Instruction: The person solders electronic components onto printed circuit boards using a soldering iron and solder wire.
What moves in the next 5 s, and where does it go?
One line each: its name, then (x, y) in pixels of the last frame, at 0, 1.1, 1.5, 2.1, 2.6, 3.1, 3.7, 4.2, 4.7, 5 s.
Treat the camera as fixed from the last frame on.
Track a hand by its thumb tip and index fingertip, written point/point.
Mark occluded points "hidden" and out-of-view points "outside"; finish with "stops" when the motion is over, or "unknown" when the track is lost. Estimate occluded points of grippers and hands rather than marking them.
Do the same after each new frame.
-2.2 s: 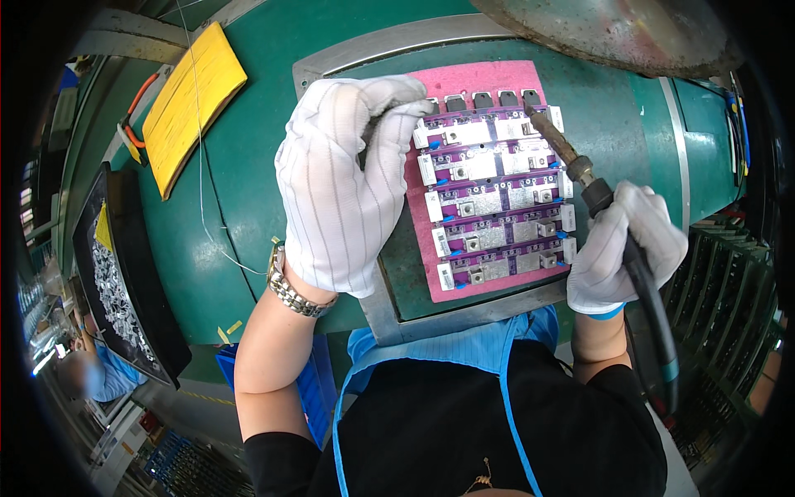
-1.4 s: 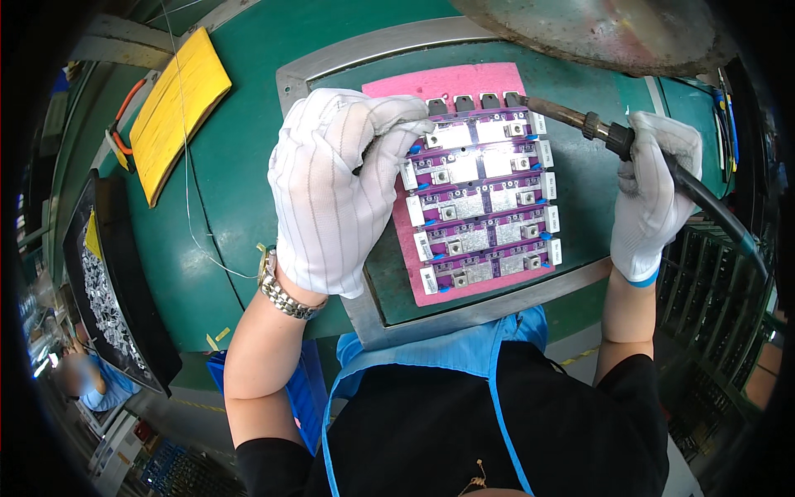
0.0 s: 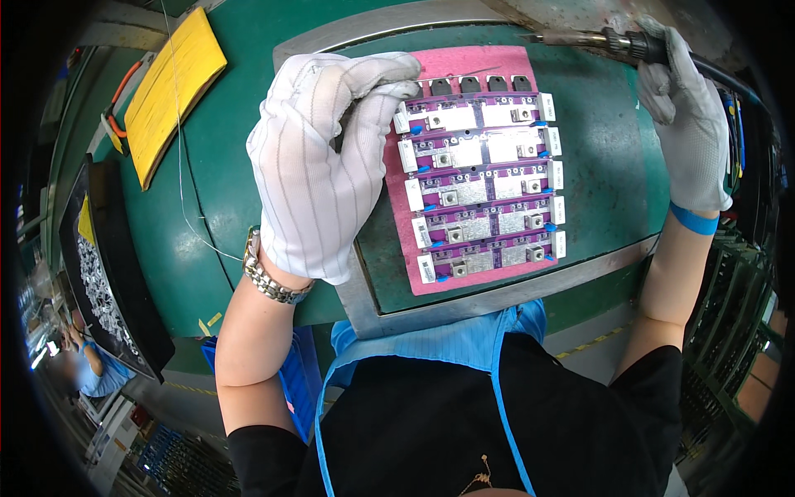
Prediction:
black-handled soldering iron: (646, 47) (587, 188) (564, 186) (560, 183) (565, 185) (616, 153) (616, 133) (617, 122) (615, 122) (633, 121)
thin silver solder wire: (435, 78) (441, 99) (446, 97) (454, 97) (448, 97) (457, 97) (462, 99) (463, 99) (456, 91) (434, 73)
left hand: (385, 91)/(395, 70) (398, 103)/(412, 86) (403, 104)/(413, 89) (414, 108)/(420, 93) (406, 107)/(415, 89) (416, 110)/(427, 92) (418, 110)/(431, 92) (416, 111)/(434, 94) (409, 98)/(424, 81) (386, 85)/(395, 65)
right hand: (682, 43)/(657, 66) (565, 200)/(607, 175) (557, 198)/(591, 178) (553, 198)/(583, 177) (565, 199)/(596, 173) (632, 150)/(639, 140) (636, 127)/(623, 116) (637, 118)/(615, 103) (635, 114)/(616, 105) (655, 117)/(637, 104)

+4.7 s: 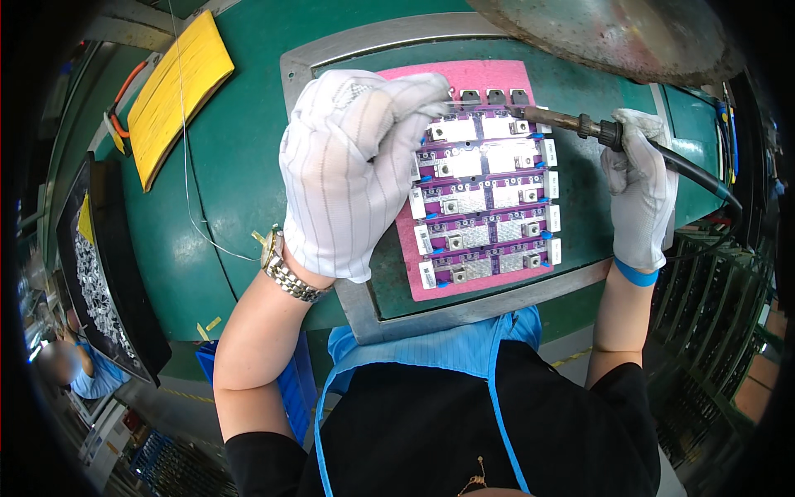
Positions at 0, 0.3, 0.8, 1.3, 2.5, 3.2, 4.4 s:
black-handled soldering iron: (611, 134) (629, 133) (696, 198) (695, 145) (592, 186) (588, 186) (582, 186)
thin silver solder wire: (461, 103) (441, 85) (422, 100) (428, 90) (455, 110) (465, 110) (471, 108)
left hand: (416, 109)/(431, 93) (395, 95)/(404, 76) (380, 102)/(385, 89) (379, 98)/(385, 80) (412, 105)/(422, 92) (418, 107)/(428, 95) (428, 106)/(438, 90)
right hand: (630, 126)/(612, 117) (649, 129)/(633, 116) (717, 200)/(708, 183) (686, 128)/(699, 116) (593, 195)/(609, 177) (585, 194)/(602, 176) (575, 197)/(604, 182)

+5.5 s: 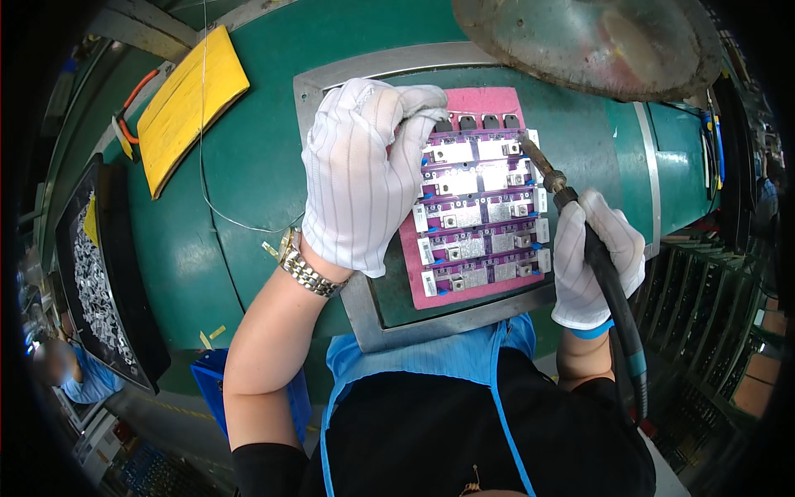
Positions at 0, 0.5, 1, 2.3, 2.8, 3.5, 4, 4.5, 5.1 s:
black-handled soldering iron: (566, 201) (571, 199) (559, 197) (557, 196) (572, 207) (658, 160) (637, 232) (552, 213) (526, 193)
thin silver solder wire: (460, 112) (479, 128) (484, 131) (486, 126) (480, 122) (396, 73) (344, 142) (344, 163) (365, 180)
left hand: (428, 116)/(435, 101) (435, 127)/(445, 115) (439, 130)/(451, 112) (446, 126)/(454, 112) (437, 123)/(445, 110) (355, 81)/(359, 67) (306, 147)/(306, 131) (301, 161)/(310, 142) (315, 183)/(331, 158)
right hand: (563, 207)/(590, 192) (575, 208)/(593, 199) (558, 199)/(574, 189) (557, 200)/(571, 188) (576, 214)/(578, 194) (654, 134)/(665, 120) (658, 259)/(652, 214) (595, 211)/(578, 192) (554, 178)/(549, 161)

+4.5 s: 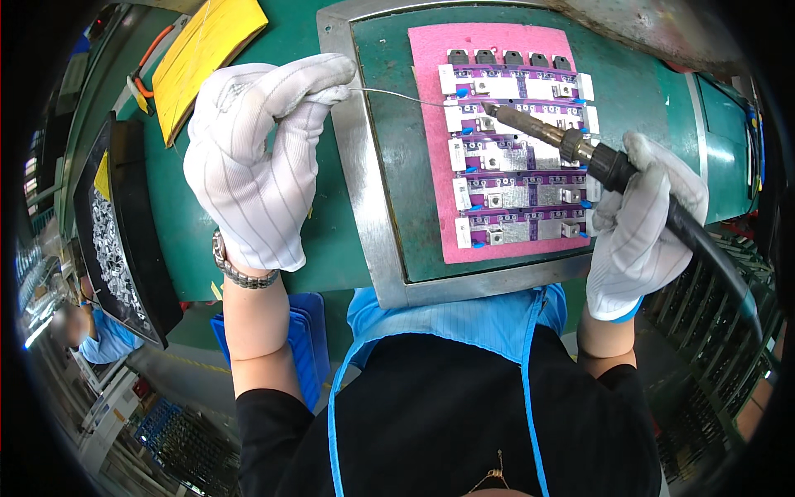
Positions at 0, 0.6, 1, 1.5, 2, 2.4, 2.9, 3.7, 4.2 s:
black-handled soldering iron: (609, 166) (581, 137) (577, 120) (574, 93) (587, 89) (589, 97) (585, 98) (584, 97) (616, 100)
thin silver solder wire: (370, 89) (393, 108) (405, 117) (421, 126) (422, 120) (436, 121) (435, 122) (434, 118) (411, 107)
left hand: (320, 87)/(330, 65) (336, 112)/(354, 80) (329, 129)/(363, 94) (342, 145)/(398, 108) (348, 142)/(405, 108) (369, 141)/(416, 97) (364, 152)/(419, 103) (364, 146)/(410, 101) (358, 117)/(382, 89)
right hand: (657, 170)/(637, 147) (614, 123)/(608, 105) (607, 98)/(597, 82) (613, 76)/(592, 52) (624, 82)/(601, 57) (628, 78)/(601, 54) (613, 79)/(591, 57) (607, 77)/(585, 56) (655, 72)/(628, 59)

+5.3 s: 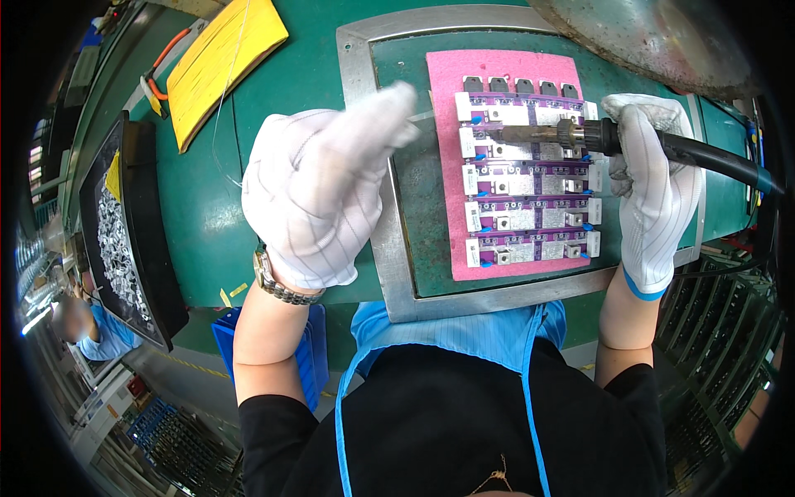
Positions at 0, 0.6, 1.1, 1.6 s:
black-handled soldering iron: (602, 137) (645, 156) (613, 170) (609, 174)
thin silver solder wire: (424, 116) (417, 111) (442, 134) (444, 137)
left hand: (380, 135)/(394, 102) (372, 124)/(378, 104) (401, 146)/(412, 128) (403, 141)/(404, 130)
right hand: (631, 118)/(613, 105) (673, 137)/(655, 124) (639, 155)/(632, 139) (640, 159)/(627, 144)

